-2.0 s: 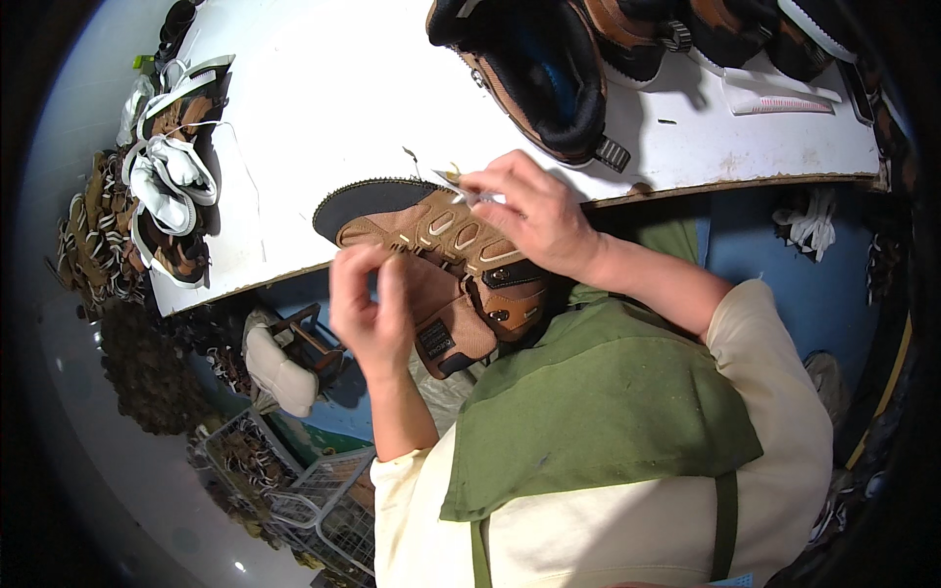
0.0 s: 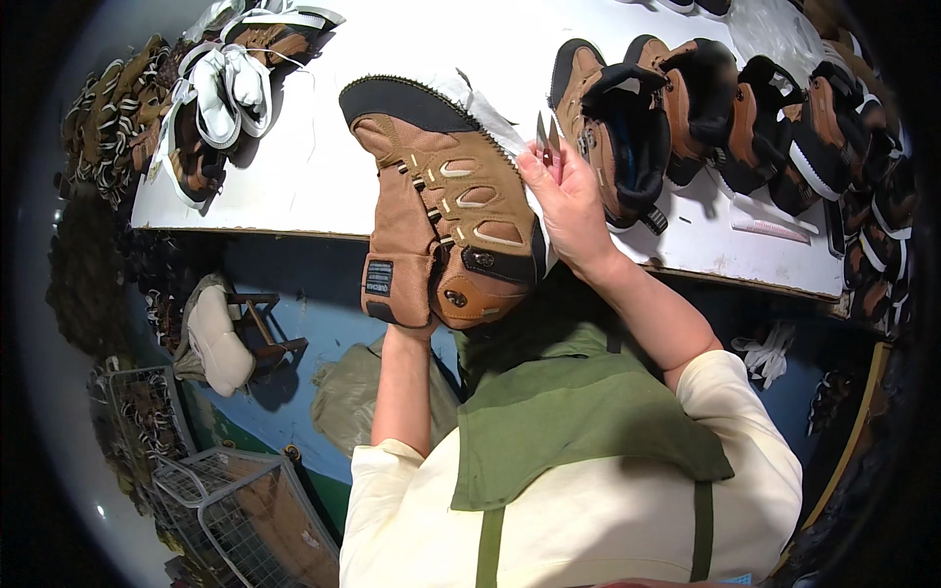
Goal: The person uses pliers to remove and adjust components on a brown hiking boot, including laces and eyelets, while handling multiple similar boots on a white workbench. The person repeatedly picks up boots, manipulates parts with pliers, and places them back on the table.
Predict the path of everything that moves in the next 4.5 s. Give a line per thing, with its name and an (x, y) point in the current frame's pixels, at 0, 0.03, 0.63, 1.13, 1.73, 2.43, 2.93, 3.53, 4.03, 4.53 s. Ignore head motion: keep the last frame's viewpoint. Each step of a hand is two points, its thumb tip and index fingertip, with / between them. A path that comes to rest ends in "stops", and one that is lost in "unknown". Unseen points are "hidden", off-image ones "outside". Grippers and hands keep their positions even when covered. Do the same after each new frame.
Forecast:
brown hiking boot upper: (448, 206) (448, 205) (457, 205) (459, 211) (532, 176) (534, 184) (535, 187) (518, 189) (519, 185) (528, 183)
pink-handled thread snips: (547, 144) (548, 143) (565, 150) (556, 153) hidden hidden hidden hidden hidden hidden
left hand: (415, 239)/(412, 211) (415, 238)/(412, 211) (422, 245)/(414, 220) (428, 245)/(434, 218) (473, 229)/(483, 197) (485, 232)/(488, 203) (488, 235)/(492, 207) (482, 232)/(490, 206) (477, 214)/(477, 199) (455, 213)/(467, 215)
right hand: (520, 152)/(518, 161) (521, 153)/(519, 161) (537, 161)/(530, 160) (534, 154)/(520, 155) (548, 198)/(530, 182) (570, 181)/(535, 171) (566, 189)/(532, 178) unknown

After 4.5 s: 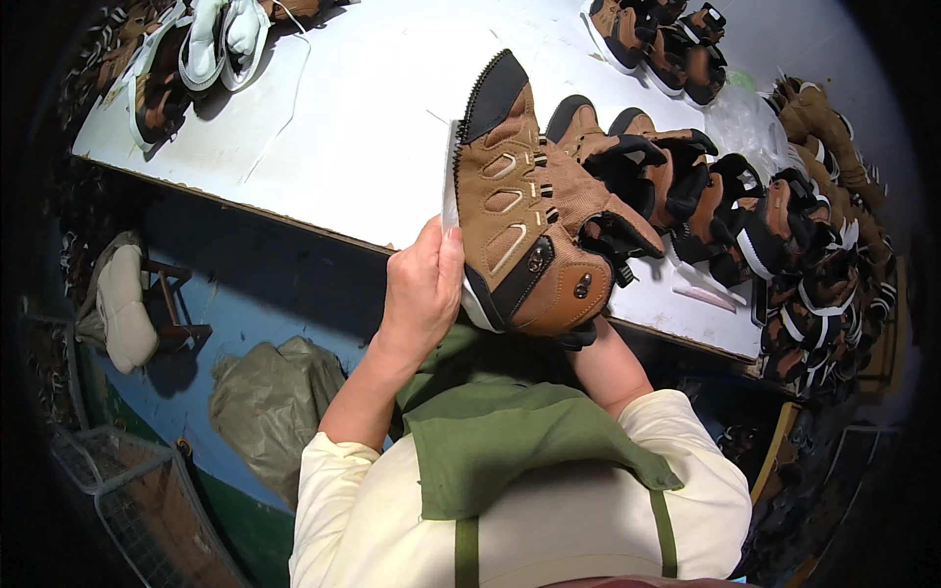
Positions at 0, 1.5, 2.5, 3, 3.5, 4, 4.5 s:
brown hiking boot upper: (532, 218) (548, 196) (537, 193) (527, 178) (500, 153) (471, 186) (456, 184)
left hand: (455, 229)/(459, 233) (462, 185)/(491, 193) (434, 162)/(464, 158) (423, 156)/(455, 147) (401, 151)/(430, 138) (403, 218)/(411, 204) (444, 246)/(426, 220)

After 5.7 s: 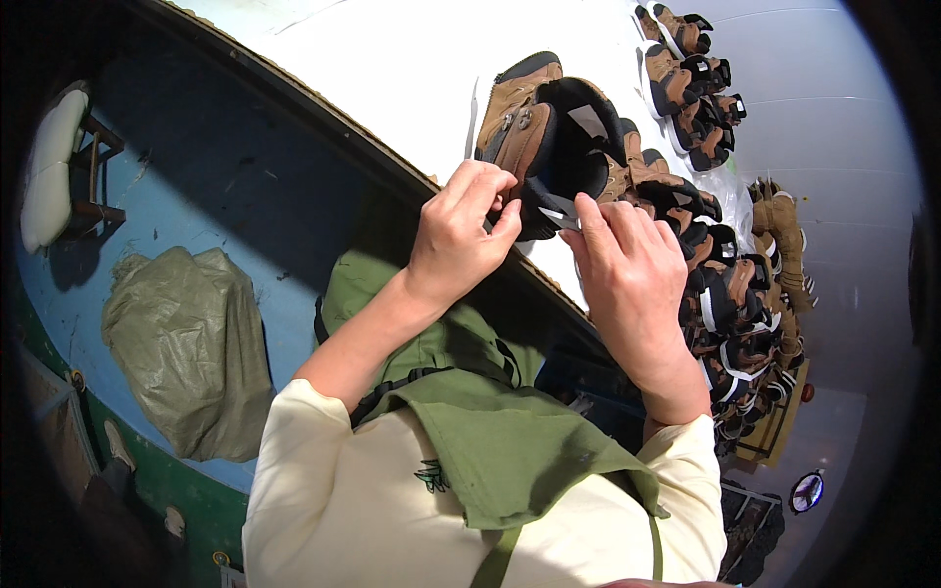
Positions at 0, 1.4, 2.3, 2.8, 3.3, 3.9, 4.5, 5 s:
brown hiking boot upper: (537, 144) (544, 143) (541, 141) (540, 140) (541, 145) (541, 145) (586, 145) (566, 132)
pink-handled thread snips: (568, 218) (548, 210) (580, 212) (557, 215) (551, 203) (570, 203) (669, 198) (651, 188)
left hand: (511, 203)/(510, 188) (512, 201)/(514, 194) (514, 207)/(515, 194) (510, 204)/(507, 199) (484, 197)/(480, 196) (459, 229)/(453, 210) (554, 239)/(525, 185) (514, 227)/(502, 170)
right hand: (572, 239)/(586, 201) (574, 235)/(572, 196) (574, 229)/(589, 198) (565, 238)/(572, 201) (569, 223)/(572, 191) (556, 211)/(571, 199) (647, 174)/(633, 202) (641, 171)/(613, 177)

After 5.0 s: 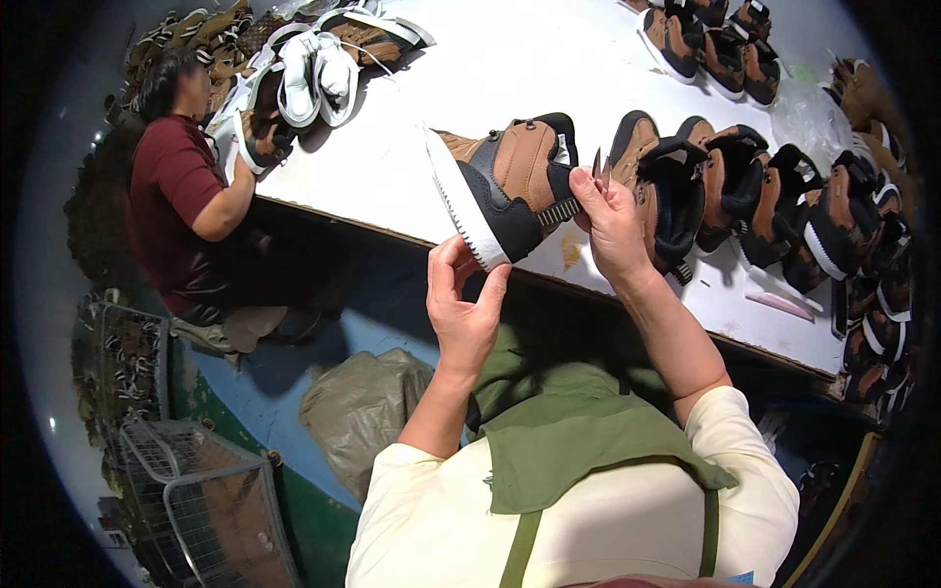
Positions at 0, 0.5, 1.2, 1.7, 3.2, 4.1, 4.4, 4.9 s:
brown hiking boot upper: (503, 184) (501, 187) (441, 212) (445, 255) (449, 223) (408, 266) (411, 322) (441, 334)
pink-handled thread snips: (601, 176) (593, 192) (528, 150) (519, 201) (586, 78) (549, 217) (522, 268) (514, 304)
left hand: (504, 267)/(469, 236) (501, 269)/(464, 242) (399, 258)/(375, 232) (395, 274)/(379, 257) (407, 224)/(384, 208) (380, 257)/(357, 266) (391, 312)/(353, 301) (445, 341)/(426, 324)
right hand: (576, 171)/(560, 191) (569, 185)/(553, 204) (500, 158)/(483, 178) (488, 225)/(480, 223) (538, 67)/(507, 91) (490, 240)/(474, 214) (475, 297)/(465, 285) (478, 335)/(479, 328)

